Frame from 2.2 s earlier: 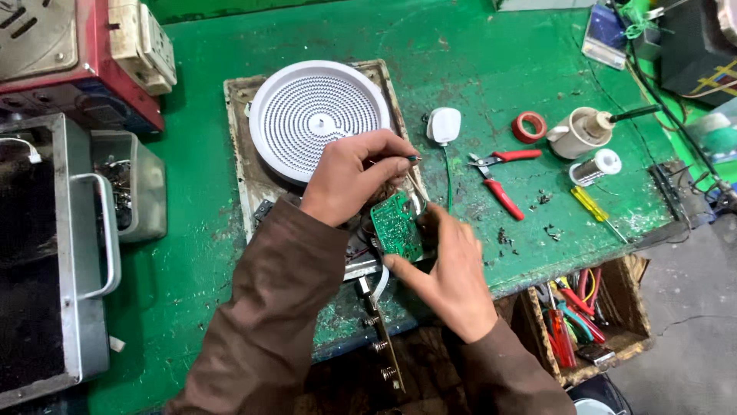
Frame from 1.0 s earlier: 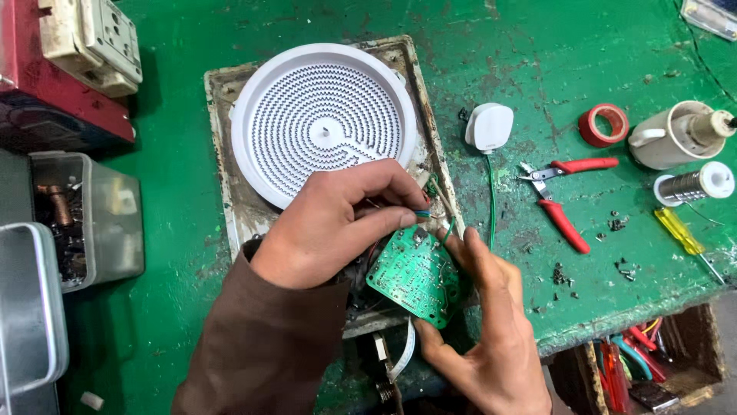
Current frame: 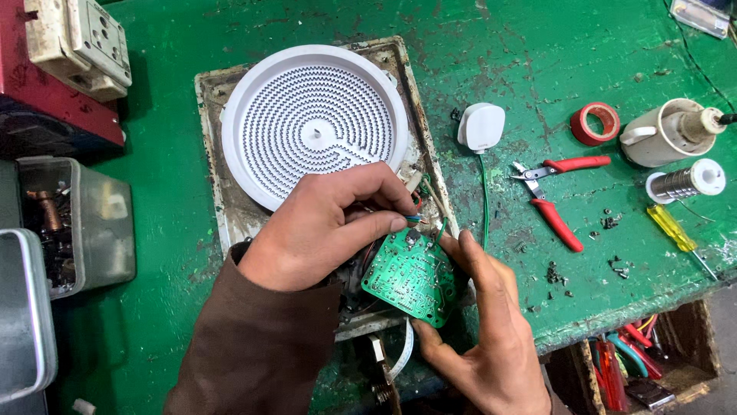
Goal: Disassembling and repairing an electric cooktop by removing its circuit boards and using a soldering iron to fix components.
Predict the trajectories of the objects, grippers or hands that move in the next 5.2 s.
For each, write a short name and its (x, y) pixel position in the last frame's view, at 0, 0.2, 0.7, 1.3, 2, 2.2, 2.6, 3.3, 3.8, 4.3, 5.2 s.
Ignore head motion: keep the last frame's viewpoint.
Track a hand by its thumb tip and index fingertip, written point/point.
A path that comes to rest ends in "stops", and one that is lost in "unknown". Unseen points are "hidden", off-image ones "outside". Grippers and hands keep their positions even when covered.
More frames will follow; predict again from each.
green circuit board: (410, 276) (410, 275) (414, 276) (418, 277) (415, 277) (415, 276) (418, 275) (420, 274) (421, 277) (419, 291) (418, 290)
thin blue-tipped wire: (413, 219) (414, 219) (415, 220) (417, 222) (421, 228) (420, 228) (420, 226) (420, 225) (420, 230) (406, 247) (405, 240)
left hand: (404, 221)/(411, 214) (403, 221)/(410, 215) (404, 223)/(411, 217) (404, 225)/(414, 218) (408, 228)/(416, 224) (408, 229)/(416, 225) (408, 226)/(415, 223) (408, 227)/(416, 222) (409, 228)/(417, 225) (398, 243)/(403, 235) (391, 240)/(394, 233)
right hand: (415, 324)/(468, 235) (416, 324)/(467, 236) (420, 323)/(467, 239) (426, 321)/(471, 240) (425, 322)/(428, 244) (425, 319)/(440, 228) (427, 324)/(465, 234) (429, 323)/(467, 243) (428, 325)/(456, 249) (429, 335)/(448, 261) (425, 332)/(447, 261)

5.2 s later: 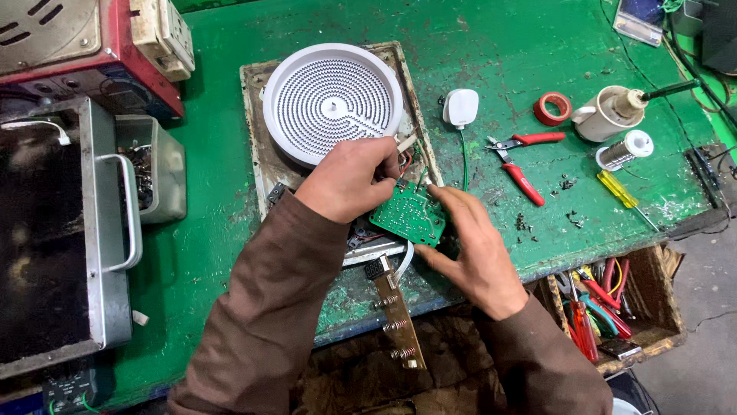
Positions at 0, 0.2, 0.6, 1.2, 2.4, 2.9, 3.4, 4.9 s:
thin black-handled tool: (667, 90) (667, 90) (670, 90) (652, 100) (449, 167) (448, 170) (425, 202) outside
right hand: (415, 249)/(430, 188) (427, 253)/(447, 179) (665, 100)/(692, 69) (647, 104)/(641, 87) (454, 172)/(463, 146) (451, 175)/(460, 150) (431, 208)/(425, 197) (733, 75)/outside

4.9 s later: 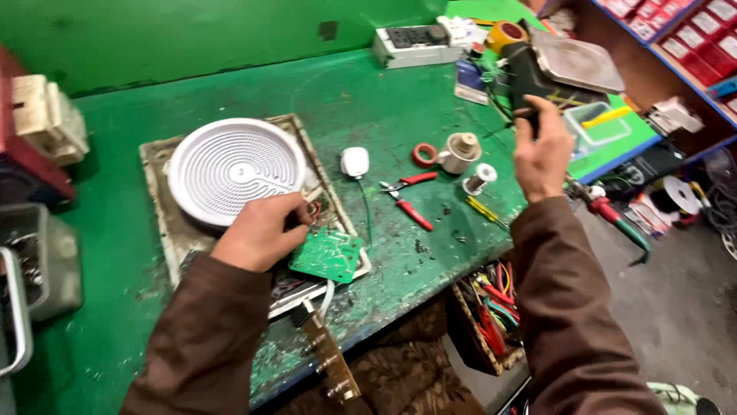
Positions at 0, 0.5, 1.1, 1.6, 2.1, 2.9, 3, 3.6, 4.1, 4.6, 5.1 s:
thin black-handled tool: (522, 113) (498, 116) (487, 135) stops
red and green soldering iron: (605, 210) (605, 210) (605, 210) (605, 210) (605, 210) (689, 259) (682, 263) (556, 206) (552, 207) stops
right hand: (521, 121)/(527, 99) (502, 115)/(504, 95) (486, 164)/(508, 145) (471, 180)/(491, 170) (490, 193)/(515, 183) (701, 251)/(697, 256) (694, 254)/(699, 256) (561, 205)/(566, 205) (557, 204)/(562, 203) stops

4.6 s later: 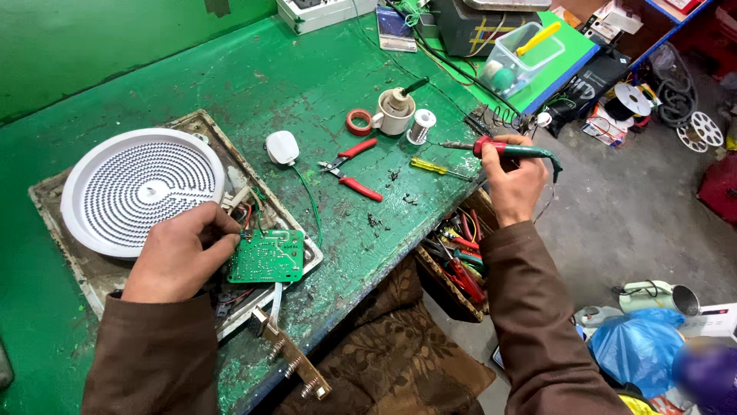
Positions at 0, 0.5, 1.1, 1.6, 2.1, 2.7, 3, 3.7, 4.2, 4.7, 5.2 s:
red and green soldering iron: (492, 149) (490, 148) (488, 146) (492, 145) (489, 149) (464, 128) (389, 157) (304, 213) (298, 217) (294, 232) (296, 228)
right hand: (489, 146)/(495, 144) (487, 145)/(494, 144) (483, 145)/(496, 141) (486, 143)/(496, 140) (478, 145)/(489, 141) (468, 120)/(476, 121) (389, 152)/(397, 143) (301, 216)/(305, 201) (294, 222)/(299, 206) (289, 242)/(291, 223) (292, 237)/(296, 217)

